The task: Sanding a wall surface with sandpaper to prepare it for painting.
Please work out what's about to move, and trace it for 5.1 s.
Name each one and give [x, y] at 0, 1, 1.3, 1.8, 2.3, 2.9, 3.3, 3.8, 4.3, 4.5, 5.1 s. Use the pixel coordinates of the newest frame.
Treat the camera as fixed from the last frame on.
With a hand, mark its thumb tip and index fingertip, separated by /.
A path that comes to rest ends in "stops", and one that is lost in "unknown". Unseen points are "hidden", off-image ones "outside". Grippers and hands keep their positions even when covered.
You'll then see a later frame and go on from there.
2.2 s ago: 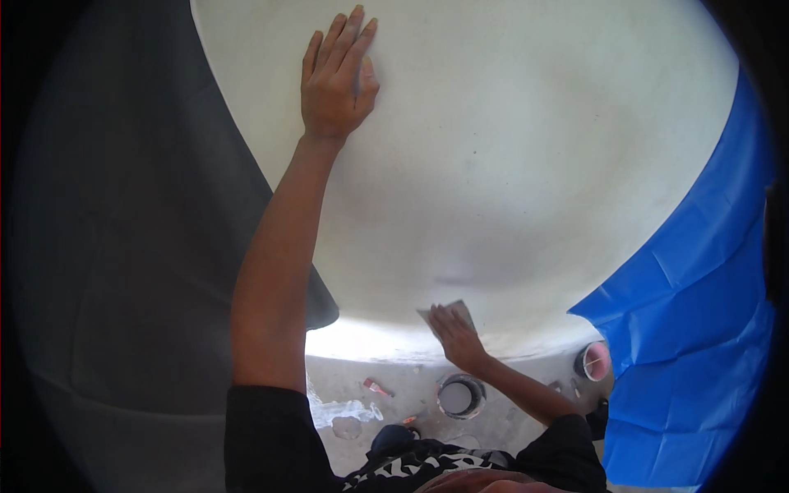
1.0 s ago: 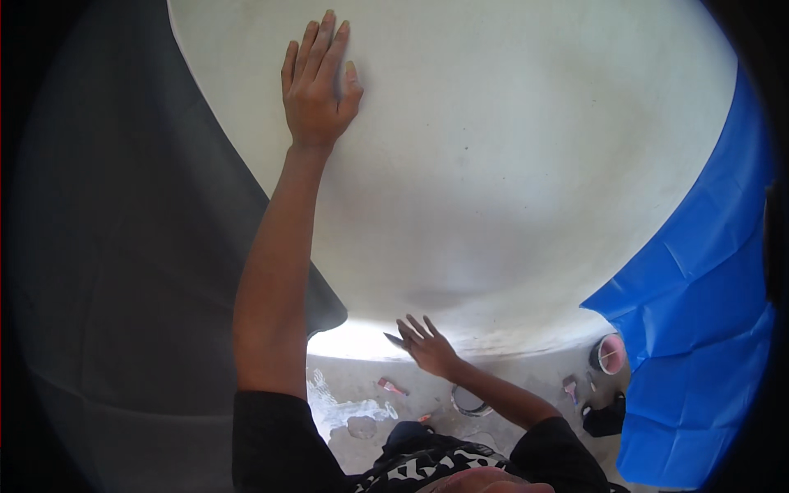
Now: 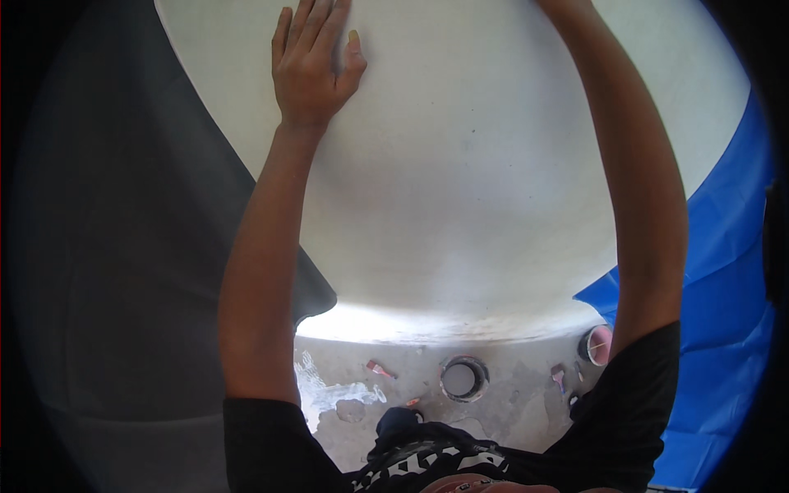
folded sandpaper sheet: hidden hidden outside [457, 221] [443, 208] [425, 192] [465, 189] outside [376, 293] [445, 232] [289, 295]
left hand: [344, 38]/outside [346, 49]/[343, 5] [341, 47]/[348, 4] [349, 45]/[356, 3] [344, 47]/[351, 5] [351, 41]/outside [345, 50]/[342, 6] [335, 55]/[338, 11] [339, 49]/[337, 8] [344, 109]/[336, 57] [307, 315]/[310, 306]

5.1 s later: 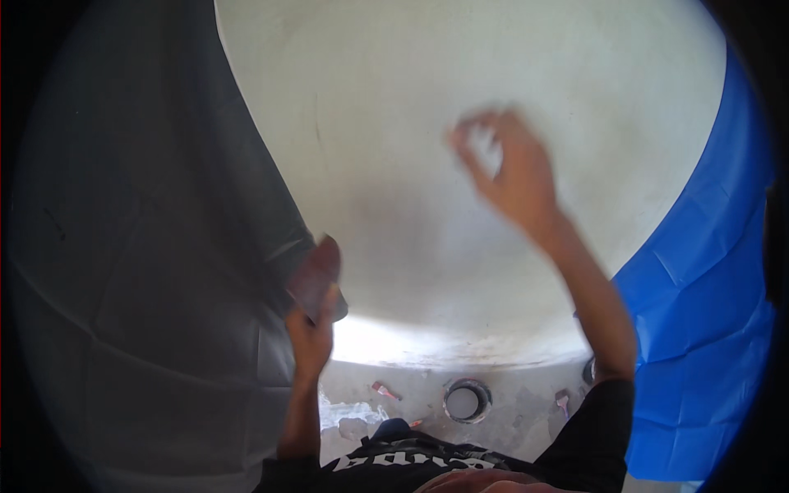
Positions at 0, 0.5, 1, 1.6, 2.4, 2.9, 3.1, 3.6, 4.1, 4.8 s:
folded sandpaper sheet: [316, 277] [329, 101] [369, 89] [408, 287] [371, 106] [428, 280] [413, 289] [404, 104] [420, 202] [372, 100]
left hand: [330, 293]/[332, 289] [315, 104]/[318, 57] [396, 104]/[389, 65] [404, 302]/[411, 273] [392, 124]/[398, 88] [419, 292]/[446, 279] [403, 299]/[426, 279] [418, 131]/[434, 88] [425, 221]/[443, 196] [375, 128]/[390, 82]
right hand: [456, 142]/[477, 129] [531, 4]/outside outside [540, 1]/outside [557, 4]/outside unknown

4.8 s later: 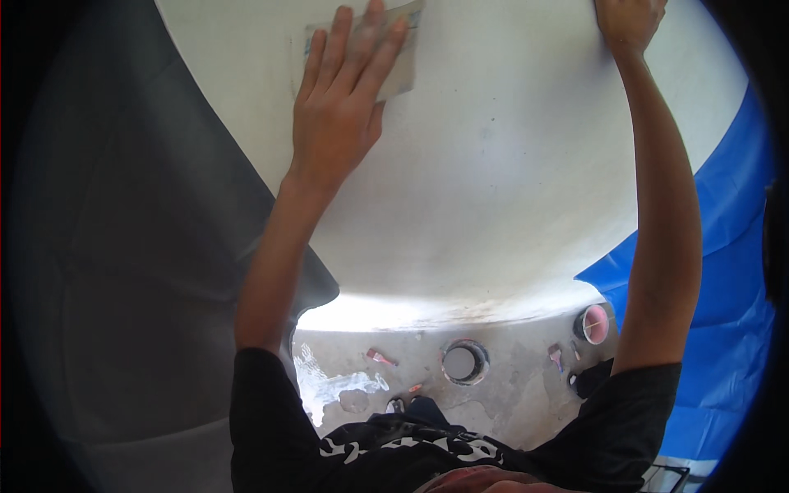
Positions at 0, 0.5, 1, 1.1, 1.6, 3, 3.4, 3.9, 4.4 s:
folded sandpaper sheet: [361, 52] [446, 210] [432, 178] [477, 129] [601, 8] [585, 26] [532, 118] [495, 238] [568, 26]
left hand: [364, 89]/[392, 25] [428, 229]/[454, 212] [424, 186]/[425, 190] [462, 136]/[457, 144] outside outside outside outside outside
right hand: outside outside [517, 148]/[508, 119] [517, 123]/[485, 119] [592, 7]/outside [565, 42]/[563, 30] [506, 144]/[510, 112] [491, 246]/[493, 223] [527, 31]/outside

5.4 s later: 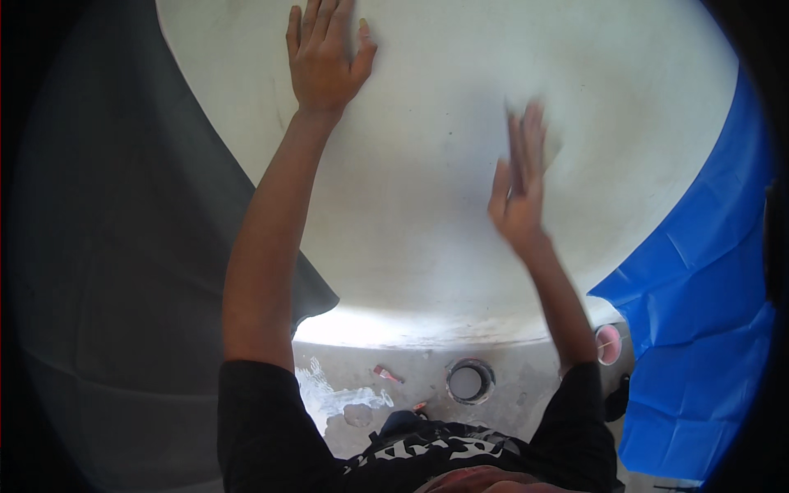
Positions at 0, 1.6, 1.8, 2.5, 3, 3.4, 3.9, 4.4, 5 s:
folded sandpaper sheet: [528, 148] [529, 15] [476, 78] hidden hidden [457, 139] hidden hidden [434, 188]
left hand: [361, 26]/outside [340, 21]/outside [324, 24]/outside [361, 30]/outside [386, 37]/[386, 0] [391, 52]/[396, 14] [380, 43]/[375, 10] [387, 43]/[388, 4] [385, 47]/[382, 11]
right hand: [500, 159]/[509, 117] [477, 25]/outside [448, 96]/[450, 52] unknown

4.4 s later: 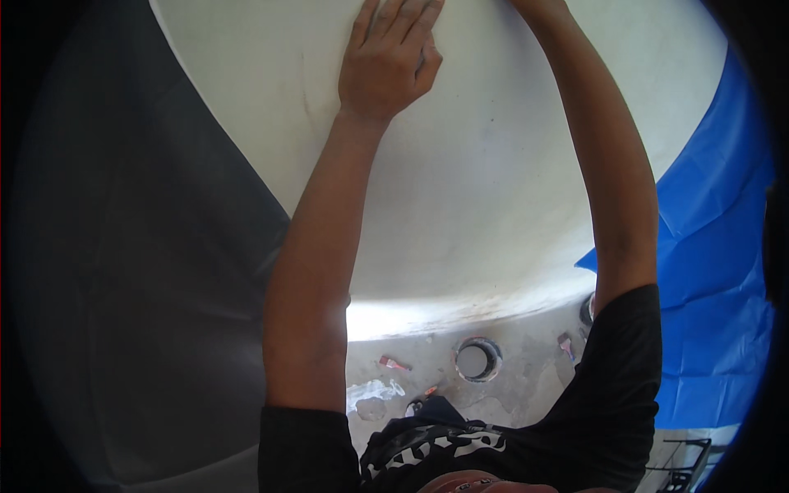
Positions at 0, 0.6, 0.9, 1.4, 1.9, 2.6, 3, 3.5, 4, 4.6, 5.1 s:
folded sandpaper sheet: hidden [448, 184] [496, 128] [523, 35] [450, 251] [549, 42] [472, 224] [608, 42] [551, 97] [477, 262] [608, 28]
left hand: [423, 32]/outside [414, 36]/outside [411, 44]/outside [411, 42]/outside [385, 55]/[385, 7] unknown
right hand: outside [428, 193]/[413, 163] [488, 158]/[464, 124] [494, 63]/[487, 19] [451, 266]/[438, 246] [506, 51]/[510, 13] [469, 243]/[461, 214] [581, 42]/[586, 9] [528, 122]/[536, 84] [484, 281]/[481, 258] [563, 4]/outside

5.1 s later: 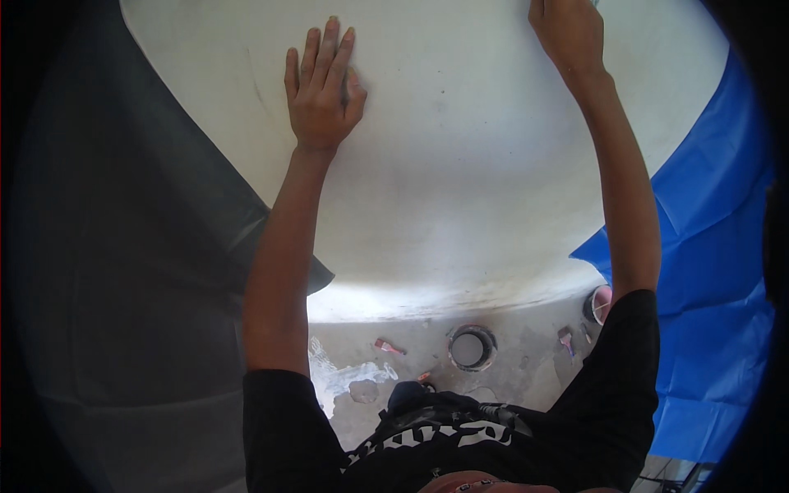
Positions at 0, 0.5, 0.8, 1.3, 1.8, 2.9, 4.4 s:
folded sandpaper sheet: [594, 4] [441, 242] [561, 52] [542, 60] [555, 68] [539, 153] [471, 156]
right hand: outside [463, 242]/[456, 218] [559, 81]/[559, 47] [521, 84]/[525, 51] [552, 101]/[551, 78] [534, 165]/[536, 142] [468, 164]/[470, 144]

